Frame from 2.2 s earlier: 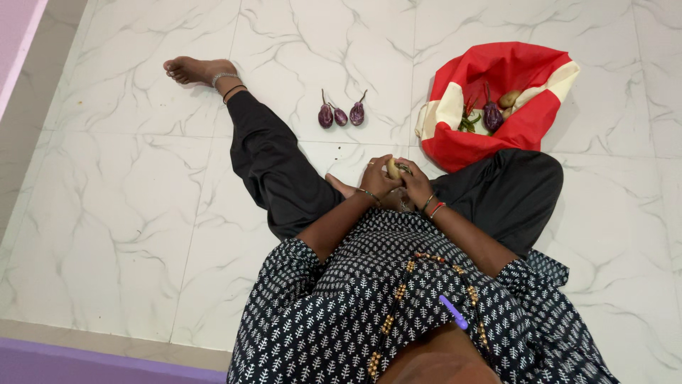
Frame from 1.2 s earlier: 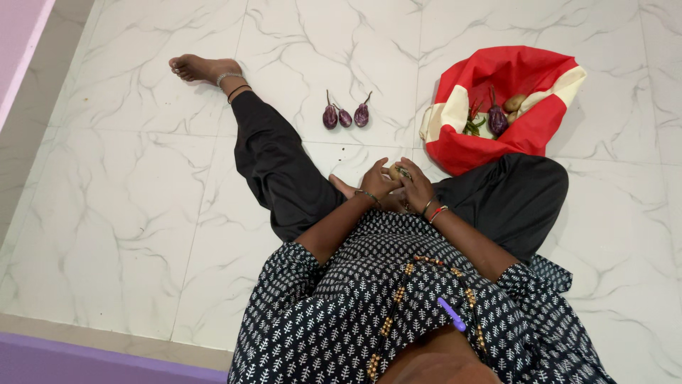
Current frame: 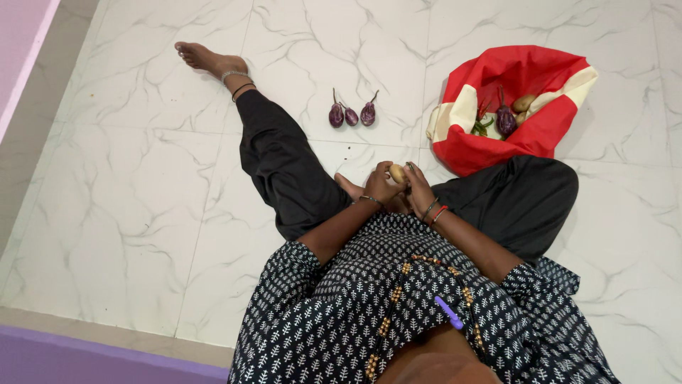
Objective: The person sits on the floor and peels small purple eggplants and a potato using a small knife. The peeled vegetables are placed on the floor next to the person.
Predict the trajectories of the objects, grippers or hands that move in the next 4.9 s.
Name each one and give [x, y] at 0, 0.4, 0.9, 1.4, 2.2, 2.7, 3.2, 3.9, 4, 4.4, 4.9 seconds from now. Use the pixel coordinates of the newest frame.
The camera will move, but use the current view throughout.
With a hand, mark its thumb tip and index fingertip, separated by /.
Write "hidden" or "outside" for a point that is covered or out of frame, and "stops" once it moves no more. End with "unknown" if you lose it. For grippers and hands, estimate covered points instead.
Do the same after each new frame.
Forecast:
small yellow-brown potato: [397, 174] [411, 180] [403, 182] [402, 177] [409, 178] [404, 183] [402, 175] [407, 175] [405, 173] [395, 159] [407, 161]
left hand: [406, 186]/[389, 165] [414, 193]/[405, 174] [405, 192]/[398, 174] [408, 197]/[399, 169] [409, 192]/[408, 162] [408, 195]/[409, 167] [410, 185]/[396, 163] [410, 189]/[409, 162] [408, 184]/[403, 162] [401, 169]/[388, 151] [407, 179]/[405, 149]
right hand: [409, 168]/[406, 163] [417, 164]/[411, 164] [405, 173]/[401, 169] [404, 173]/[407, 166] [419, 165]/[402, 171] [417, 164]/[408, 163] [418, 164]/[407, 163] [413, 162]/[405, 159] [409, 162]/[405, 155] [398, 168]/[404, 154] [405, 165]/[411, 150]

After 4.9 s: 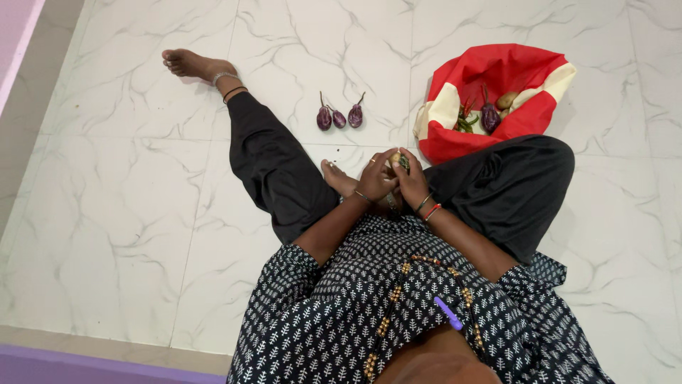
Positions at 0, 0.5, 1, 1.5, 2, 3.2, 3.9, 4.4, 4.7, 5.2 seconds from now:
small yellow-brown potato: [397, 161] [395, 161] [395, 165] [396, 171] [396, 171] [392, 175] stops
left hand: [398, 179]/[395, 149] [398, 175]/[388, 154] [403, 176]/[392, 155] [400, 176]/[391, 159] [402, 187]/[389, 161] [398, 190]/[393, 171] [396, 189]/[388, 164] stops
right hand: [396, 164]/[401, 149] [397, 161]/[404, 146] [406, 160]/[404, 153] [407, 163]/[400, 162] [399, 167]/[397, 160] [394, 169]/[393, 160] stops

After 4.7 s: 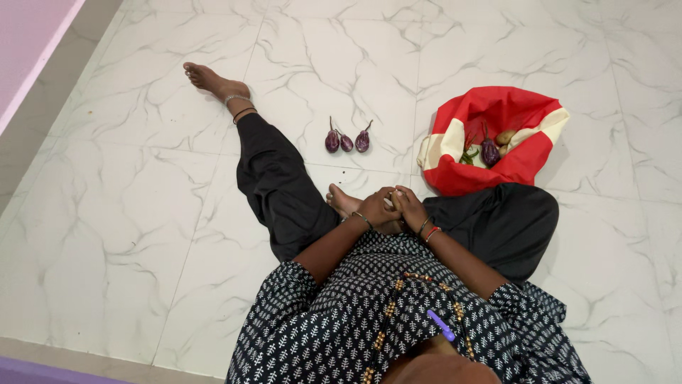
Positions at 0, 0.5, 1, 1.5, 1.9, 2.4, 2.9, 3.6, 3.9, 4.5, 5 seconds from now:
left hand: [400, 215]/[394, 189] [398, 216]/[394, 189] [399, 217]/[396, 189] [400, 217]/[397, 189] [401, 216]/[397, 190] [401, 217]/[397, 189] [401, 216]/[399, 190] [400, 215]/[395, 189] [399, 215]/[397, 183] [397, 209]/[389, 186] [392, 203]/[383, 182]

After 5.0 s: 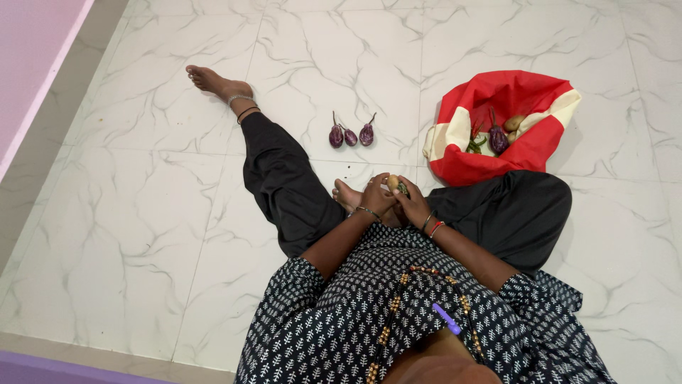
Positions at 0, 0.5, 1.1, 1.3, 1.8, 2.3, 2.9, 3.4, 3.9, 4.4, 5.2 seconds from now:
small yellow-brown potato: [394, 183] [401, 189] [404, 195] [404, 195] [401, 196] [402, 191] [403, 196] [403, 196] [401, 193] [399, 187] [397, 184]
left hand: [397, 196]/[387, 174] [405, 209]/[403, 178] [408, 208]/[403, 179] [404, 210]/[402, 178] [402, 210]/[404, 181] [396, 199]/[397, 177] [401, 207]/[402, 180] [400, 209]/[403, 177] [401, 208]/[404, 175] [402, 202]/[394, 176] [399, 196]/[391, 172]

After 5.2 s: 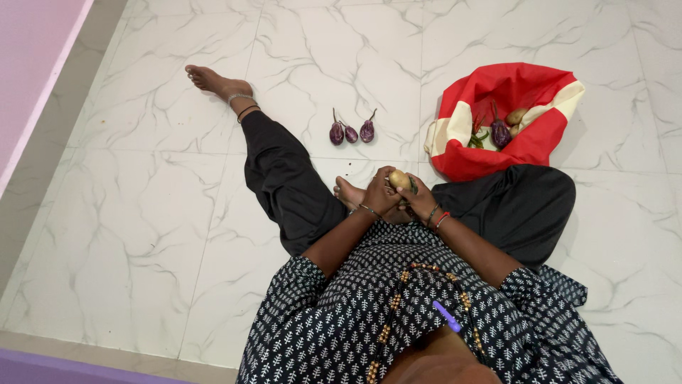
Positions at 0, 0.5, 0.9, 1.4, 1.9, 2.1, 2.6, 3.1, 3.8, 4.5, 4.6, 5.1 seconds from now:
small yellow-brown potato: [400, 180] [398, 180] [397, 182] [401, 180] [401, 181] [404, 178] [409, 184] [406, 187] [401, 186] [400, 186] [398, 183] [411, 191]
left hand: [402, 193]/[393, 169] [390, 182]/[389, 172] [392, 182]/[387, 175] [395, 190]/[391, 171] [403, 194]/[393, 173] [406, 195]/[397, 168] [407, 201]/[404, 172] [407, 203]/[402, 174] [401, 193]/[396, 177] [397, 190]/[393, 175] [396, 187]/[392, 176] [412, 215]/[401, 180]

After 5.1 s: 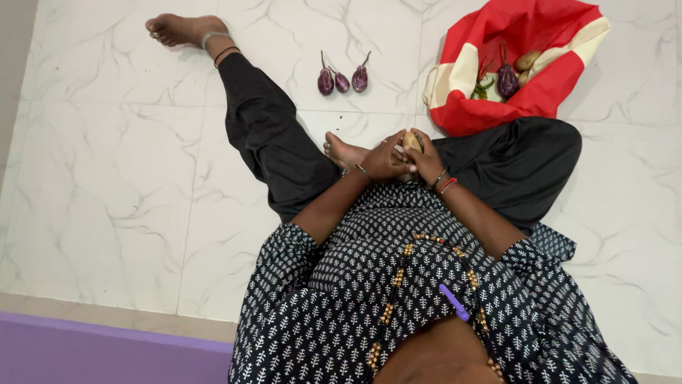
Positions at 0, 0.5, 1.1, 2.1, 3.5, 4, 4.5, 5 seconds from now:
small yellow-brown potato: [411, 143] [406, 147] [405, 152] [409, 161] [408, 159] [392, 139] [409, 156] [390, 152]
left hand: [412, 170]/[402, 130] [411, 162]/[403, 129] [408, 164]/[408, 133] [412, 173]/[414, 134] [412, 163]/[404, 143] [398, 152]/[390, 130] [413, 170]/[404, 131] [400, 155]/[387, 121]
right hand: [407, 148]/[410, 130] [409, 145]/[408, 132] [407, 142]/[410, 127] [410, 142]/[409, 136] [411, 139]/[402, 138] [399, 153]/[402, 133] [414, 137]/[404, 136] [395, 157]/[390, 139]

